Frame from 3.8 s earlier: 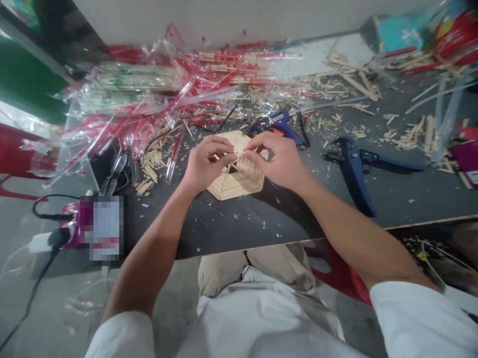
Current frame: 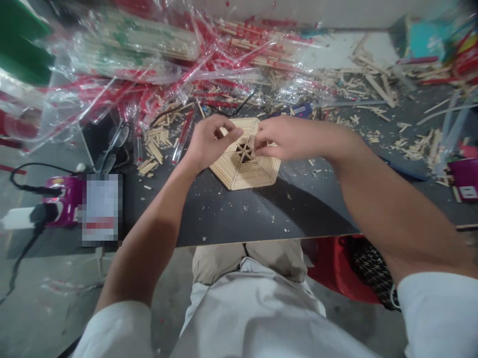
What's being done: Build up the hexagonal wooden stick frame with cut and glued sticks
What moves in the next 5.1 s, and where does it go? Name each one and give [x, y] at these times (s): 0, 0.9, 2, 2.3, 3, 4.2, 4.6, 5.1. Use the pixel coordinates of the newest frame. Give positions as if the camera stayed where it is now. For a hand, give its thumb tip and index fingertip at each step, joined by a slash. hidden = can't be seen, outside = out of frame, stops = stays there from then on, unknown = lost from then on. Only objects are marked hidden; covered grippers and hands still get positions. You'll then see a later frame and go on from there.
left hand: [238, 132]/[234, 138] [249, 158]/[246, 162] [248, 158]/[239, 161] [248, 157]/[237, 158] [245, 161]/[238, 161] [245, 156]/[242, 152] [247, 163]/[238, 161] [245, 159]/[242, 158]
right hand: [255, 154]/[259, 157] [279, 135]/[279, 144] [279, 136]/[276, 143] [277, 138]/[276, 145] [280, 137]/[280, 148] [280, 139]/[282, 146] [280, 139]/[282, 145] [279, 139]/[275, 142]

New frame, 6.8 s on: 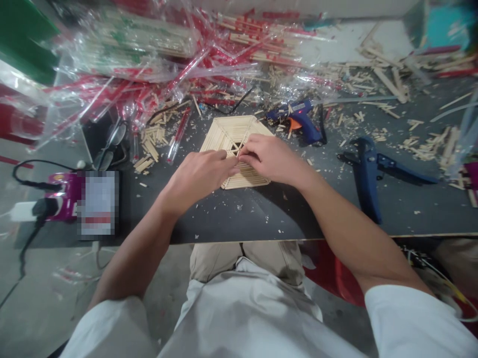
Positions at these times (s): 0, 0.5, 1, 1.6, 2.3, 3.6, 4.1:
hexagonal wooden stick frame: [238, 149] [238, 150] [238, 149] [238, 149] [239, 151] [239, 142] [240, 136]
left hand: [236, 170]/[227, 173] [238, 173]/[229, 172] [238, 172]/[227, 172] [233, 168]/[233, 164] [226, 160]/[226, 155] [229, 174]/[228, 133] [233, 153]/[220, 135]
right hand: [240, 157]/[239, 162] [241, 157]/[238, 163] [247, 158]/[245, 159] [247, 157]/[244, 158] [269, 136]/[269, 145] [269, 125]/[269, 131] [279, 138]/[262, 120]

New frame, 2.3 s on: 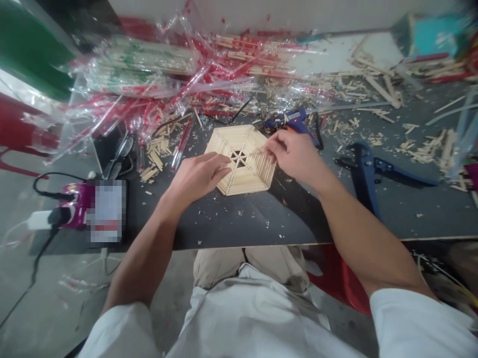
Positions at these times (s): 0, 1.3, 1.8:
hexagonal wooden stick frame: [239, 158] [239, 150] [239, 144]
left hand: [226, 168]/[227, 163] [230, 181]/[228, 143] [233, 161]/[220, 144]
right hand: [267, 144]/[268, 153] [266, 135]/[267, 140] [275, 147]/[259, 129]

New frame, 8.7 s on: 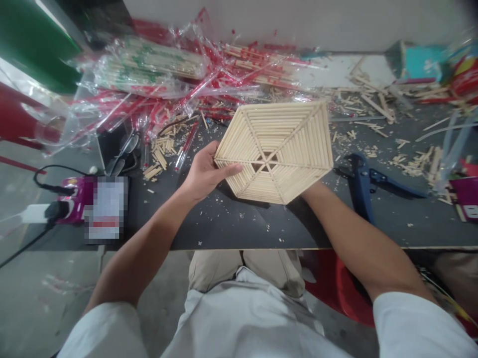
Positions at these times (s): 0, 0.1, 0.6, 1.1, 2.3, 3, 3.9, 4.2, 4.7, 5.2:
hexagonal wooden stick frame: [265, 162] [262, 157] [254, 145] [251, 147] [251, 148] [253, 145] [256, 145] [257, 146] [255, 145] [251, 143]
left hand: [242, 169]/[231, 155] [238, 164]/[227, 145] [231, 160]/[213, 143] [229, 161]/[219, 148] [231, 161]/[221, 149] [228, 164]/[219, 153] [231, 165]/[222, 157] [230, 165]/[221, 161] [232, 164]/[223, 157] [236, 163]/[217, 141]

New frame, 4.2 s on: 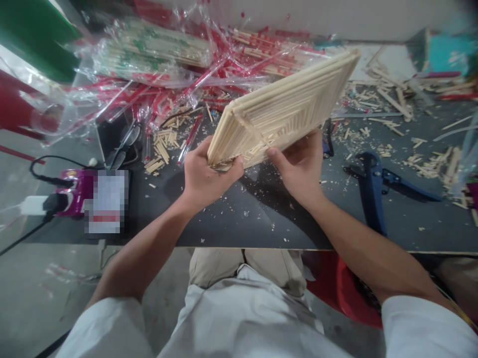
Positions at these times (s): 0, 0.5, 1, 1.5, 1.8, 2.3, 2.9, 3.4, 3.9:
hexagonal wooden stick frame: [266, 140] [264, 140] [260, 138] [255, 142] [254, 143] [256, 139] [261, 133] [264, 145] [282, 139]
left hand: [236, 161]/[227, 156] [239, 160]/[228, 151] [242, 159]/[223, 135] [238, 155]/[222, 152] [239, 155]/[225, 150] [241, 153]/[228, 141] [241, 146]/[229, 140] [232, 152]/[233, 151] [236, 150]/[234, 146]
right hand: [267, 160]/[288, 130] [265, 159]/[288, 128] [264, 159]/[289, 132] [263, 156]/[287, 127] [264, 157]/[289, 124] [266, 154]/[291, 124] [271, 149]/[298, 125] [330, 111]/[306, 110] [324, 118]/[312, 110]

